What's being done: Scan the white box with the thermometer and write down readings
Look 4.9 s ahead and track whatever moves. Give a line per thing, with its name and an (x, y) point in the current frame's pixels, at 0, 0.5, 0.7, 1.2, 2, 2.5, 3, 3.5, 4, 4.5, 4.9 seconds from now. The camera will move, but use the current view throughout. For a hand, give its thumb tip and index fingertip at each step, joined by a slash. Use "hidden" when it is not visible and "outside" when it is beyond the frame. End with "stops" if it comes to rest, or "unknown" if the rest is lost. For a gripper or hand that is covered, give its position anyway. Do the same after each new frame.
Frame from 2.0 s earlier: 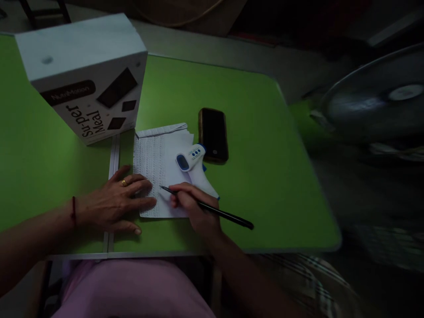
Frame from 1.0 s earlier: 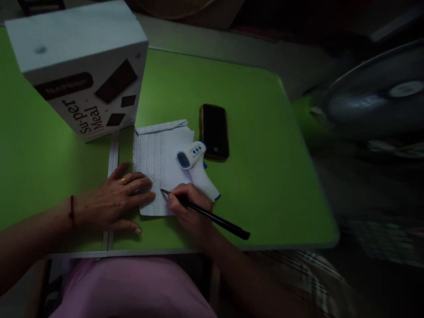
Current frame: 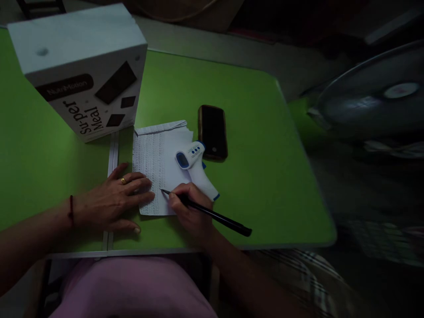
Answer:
white Super Meal box: (86, 78) (86, 78) (86, 78) (86, 78) (86, 78) (86, 78) (98, 88) (109, 97) (141, 139) stops
white and blue infrared thermometer: (196, 170) (196, 170) (196, 170) (196, 170) (196, 170) (196, 170) (193, 167) (190, 163) (235, 151) (175, 149) (176, 149)
black pen: (205, 211) (204, 211) (206, 212) (207, 210) (208, 210) (188, 213) (166, 210) stops
left hand: (146, 233)/(155, 198) (146, 233)/(155, 197) (146, 232)/(155, 198) (144, 231)/(155, 197) (145, 232)/(155, 198) (144, 223)/(143, 201) unknown
right hand: (172, 194)/(172, 200) (173, 193)/(174, 200) (173, 193)/(174, 200) (175, 192)/(176, 199) (175, 193)/(177, 198) (180, 191)/(169, 183) (187, 184)/(179, 171) (179, 169)/(190, 163) (215, 162)/(197, 153) (167, 147)/(159, 156) (168, 147)/(156, 153)

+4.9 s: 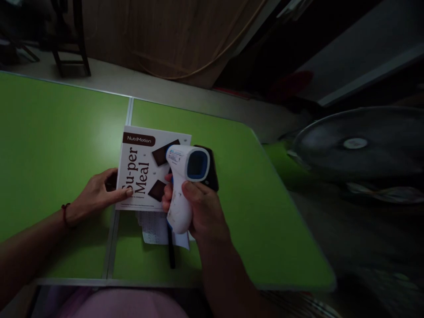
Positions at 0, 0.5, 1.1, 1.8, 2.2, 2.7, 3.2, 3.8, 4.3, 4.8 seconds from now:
white Super Meal box: (153, 170) (153, 170) (153, 171) (110, 127) (113, 127) (118, 124) stops
white and blue infrared thermometer: (184, 183) (184, 183) (189, 192) (194, 197) (193, 198) (199, 203) stops
black pen: (170, 242) (170, 242) (170, 242) (170, 242) (170, 242) (183, 228) (207, 239) (214, 243) stops
left hand: (134, 192)/(132, 177) (134, 192)/(132, 177) (135, 191)/(130, 180) (108, 162)/(96, 144) (109, 159)/(94, 136) (151, 236)/(161, 216) (151, 258)/(162, 232) stops
right hand: (177, 181)/(166, 183) (180, 180)/(167, 182) (186, 196)/(172, 186) (186, 205)/(194, 195) (188, 207)/(193, 198) (178, 219)/(171, 213) (186, 228)/(175, 218) (182, 226)/(179, 231) stops

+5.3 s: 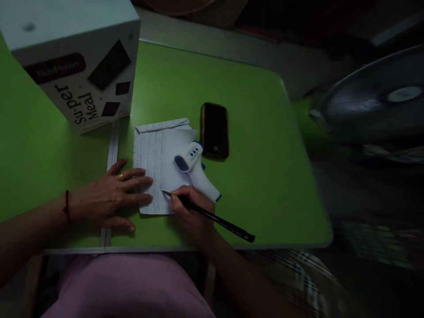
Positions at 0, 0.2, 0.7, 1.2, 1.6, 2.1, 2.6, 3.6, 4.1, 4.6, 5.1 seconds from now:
white Super Meal box: (79, 62) (79, 62) (79, 62) (79, 62) (79, 62) (79, 62) (79, 62) (125, 119) (138, 133) stops
white and blue infrared thermometer: (196, 170) (196, 170) (196, 170) (196, 170) (196, 170) (196, 170) (196, 170) (189, 162) (243, 152) (176, 148) (177, 150)
black pen: (207, 215) (206, 215) (207, 215) (210, 213) (213, 213) (211, 213) (177, 208) (146, 215) stops
left hand: (140, 231)/(152, 202) (139, 230)/(152, 201) (140, 230)/(152, 201) (139, 231)/(152, 201) (139, 231)/(151, 201) (138, 230)/(152, 201) (124, 182)/(105, 169) (104, 148)/(97, 138) (113, 158)/(109, 143) stops
right hand: (174, 196)/(171, 202) (175, 195)/(173, 201) (175, 195)/(173, 202) (177, 194)/(175, 199) (178, 193)/(176, 199) (178, 194)/(176, 201) (179, 191)/(163, 181) (180, 171)/(188, 162) (241, 163)/(193, 148) (172, 153)/(158, 156) (173, 153)/(157, 149)

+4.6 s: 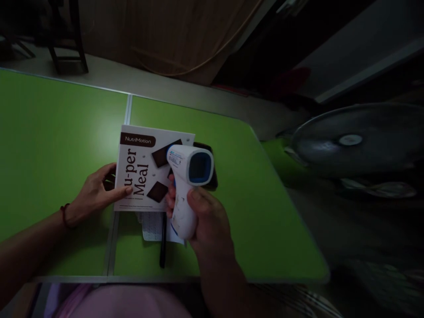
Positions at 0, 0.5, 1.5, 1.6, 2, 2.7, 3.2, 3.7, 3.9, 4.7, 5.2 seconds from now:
white Super Meal box: (154, 170) (154, 170) (154, 169) (153, 169) (123, 130) (121, 124) stops
white and blue infrared thermometer: (186, 185) (186, 187) (205, 207) (205, 209) (192, 200) (196, 203) stops
black pen: (164, 238) (164, 238) (164, 238) (164, 238) (164, 238) (171, 226) (194, 223) (214, 241) (205, 241) stops
left hand: (135, 189)/(128, 175) (135, 189)/(129, 173) (134, 188)/(123, 174) (133, 187)/(124, 173) (113, 160)/(101, 141) (115, 175)/(97, 156) (147, 235)/(158, 225) (146, 242)/(157, 229) (145, 245)/(156, 228) stops
right hand: (183, 189)/(170, 189) (184, 189)/(168, 183) (194, 214)/(183, 213) (200, 212)/(189, 209) (186, 207)/(196, 198) (164, 218)/(164, 208) (186, 225)/(186, 201) (180, 223)/(177, 217) (175, 225)/(175, 226) (176, 223)/(177, 230) (179, 222)/(179, 229)

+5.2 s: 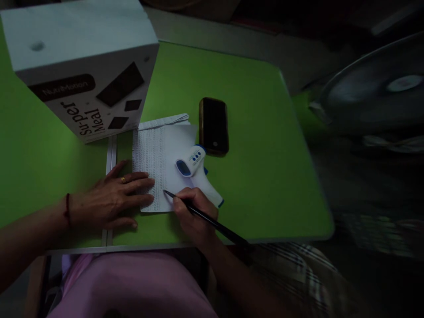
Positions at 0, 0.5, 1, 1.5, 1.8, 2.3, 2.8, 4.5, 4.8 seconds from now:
white Super Meal box: (86, 72) (86, 72) (86, 72) (86, 72) (86, 72) (86, 72) (86, 72) (142, 139) (148, 143)
black pen: (207, 220) (206, 220) (208, 219) (208, 221) (211, 219) (212, 219) (210, 221) (168, 213) (168, 213)
left hand: (142, 223)/(153, 202) (142, 224)/(153, 203) (140, 224)/(153, 203) (140, 225)/(152, 202) (141, 225)/(152, 202) (140, 224)/(152, 202) (140, 225)/(152, 203) (121, 166)/(110, 154) (124, 170)/(116, 149)
right hand: (177, 197)/(177, 203) (177, 198)/(177, 205) (178, 196)/(179, 203) (178, 198)/(179, 206) (180, 197)/(180, 203) (181, 197)/(182, 203) (181, 199)/(183, 206) (203, 197)/(203, 186) (186, 178)/(193, 173)

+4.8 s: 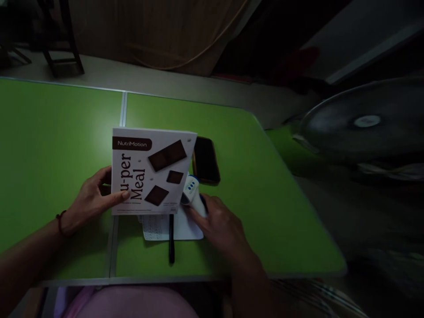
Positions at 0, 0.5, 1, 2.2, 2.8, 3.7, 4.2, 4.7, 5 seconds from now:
white Super Meal box: (152, 172) (152, 173) (150, 172) (150, 172) (111, 131) (110, 125) stops
white and blue infrared thermometer: (194, 195) (189, 194) (182, 193) (208, 209) (194, 198) stops
black pen: (172, 235) (172, 235) (172, 235) (172, 235) (172, 235) (185, 223) (212, 247) (203, 247) (204, 246)
left hand: (132, 194)/(125, 176) (131, 196)/(128, 174) (131, 195)/(128, 175) (129, 191)/(124, 176) (104, 162)/(94, 146) (148, 242)/(156, 221) (148, 250)/(156, 226) (146, 254)/(156, 227) (147, 254)/(156, 227)
right hand: (187, 205)/(194, 200) (180, 205)/(170, 209) (176, 197)/(169, 211) (197, 218)/(185, 210) (189, 206)/(196, 195) (180, 227)/(180, 207) (180, 226)/(179, 224) (176, 226)/(176, 231) (176, 226)/(176, 233)

